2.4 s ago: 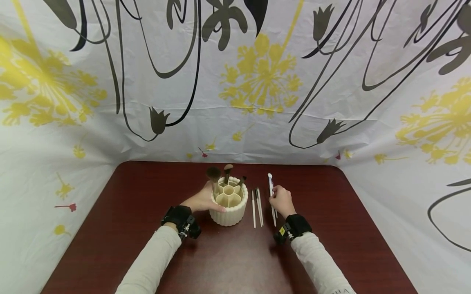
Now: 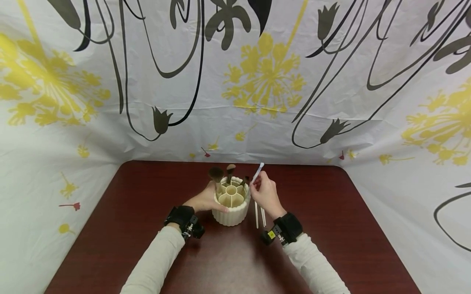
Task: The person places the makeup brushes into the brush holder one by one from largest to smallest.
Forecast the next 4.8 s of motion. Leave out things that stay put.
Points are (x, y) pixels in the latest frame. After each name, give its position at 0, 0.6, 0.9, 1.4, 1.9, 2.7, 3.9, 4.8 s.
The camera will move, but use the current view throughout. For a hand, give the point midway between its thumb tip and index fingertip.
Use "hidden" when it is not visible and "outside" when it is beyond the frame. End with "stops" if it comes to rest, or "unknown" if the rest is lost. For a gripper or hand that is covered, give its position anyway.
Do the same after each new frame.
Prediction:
white brush with pale bristles: (253, 180) (252, 188) (252, 189) (240, 189) stops
right hand: (255, 182) (253, 190) (253, 191) (253, 192) (267, 193) (280, 201) (283, 208) (281, 203)

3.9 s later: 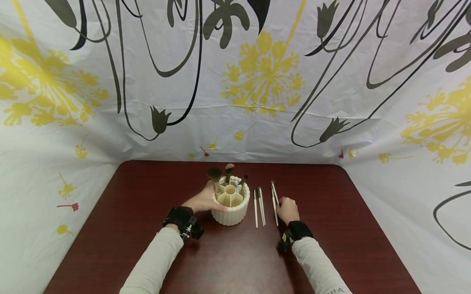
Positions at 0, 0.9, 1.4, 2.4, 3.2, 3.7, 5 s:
white brush with rounded brown tip: (276, 197) (275, 191) (271, 186) (260, 182) (253, 182) (250, 186) (242, 188)
right hand: (282, 208) (280, 202) (275, 198) (262, 189) (254, 190) (252, 191) (250, 193)

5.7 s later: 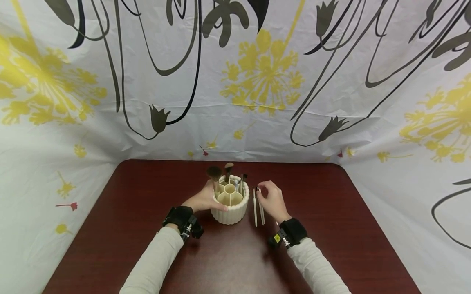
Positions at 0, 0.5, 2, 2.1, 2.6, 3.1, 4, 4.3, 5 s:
white brush with angled dark tip: (274, 208) (274, 208) (276, 204) (276, 204) (275, 203) (275, 201) (264, 189) (260, 188) (256, 185)
right hand: (260, 189) (270, 195) (278, 208) (278, 208) (278, 209) (277, 206) (267, 196) (264, 195) (259, 189)

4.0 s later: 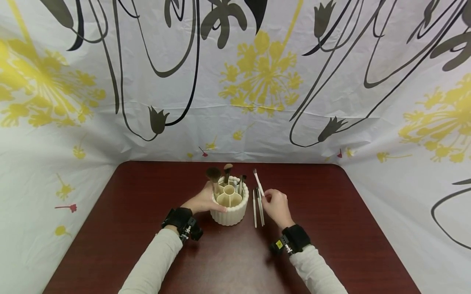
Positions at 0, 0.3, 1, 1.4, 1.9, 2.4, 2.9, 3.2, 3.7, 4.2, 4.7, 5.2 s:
white brush with angled dark tip: (262, 190) (258, 189) (255, 186) (254, 183) (252, 187) (249, 189) (246, 189) (243, 193) (246, 189) stops
right hand: (266, 197) (263, 196) (258, 190) (257, 186) (253, 189) (250, 191) (249, 192) (250, 192) (260, 194) (264, 206) (264, 209) (267, 210)

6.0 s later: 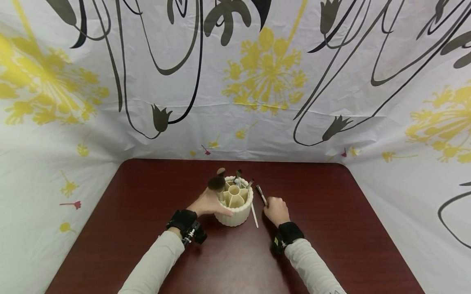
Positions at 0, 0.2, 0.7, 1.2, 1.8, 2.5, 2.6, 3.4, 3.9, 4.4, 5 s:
thin brush with black spoolie tip: (264, 201) (265, 200) (265, 197) (265, 193) (263, 190) (260, 186) (260, 185) (255, 188) (253, 190) (250, 193) (247, 199)
right hand: (272, 209) (272, 208) (269, 202) (268, 199) (265, 193) (262, 188) (262, 187) (257, 190) (255, 192) (255, 192) (260, 192)

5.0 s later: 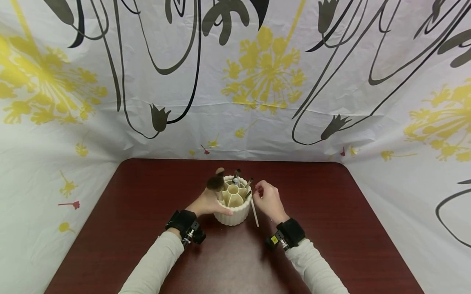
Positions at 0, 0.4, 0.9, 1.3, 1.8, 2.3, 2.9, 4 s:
slim white brush with small tip: (266, 206) (266, 206) (266, 206) (266, 206) (263, 202) (264, 203) (265, 202) (263, 189)
right hand: (259, 191) (266, 195) (270, 199) (270, 203) (270, 209) (270, 210) (271, 211) (267, 197)

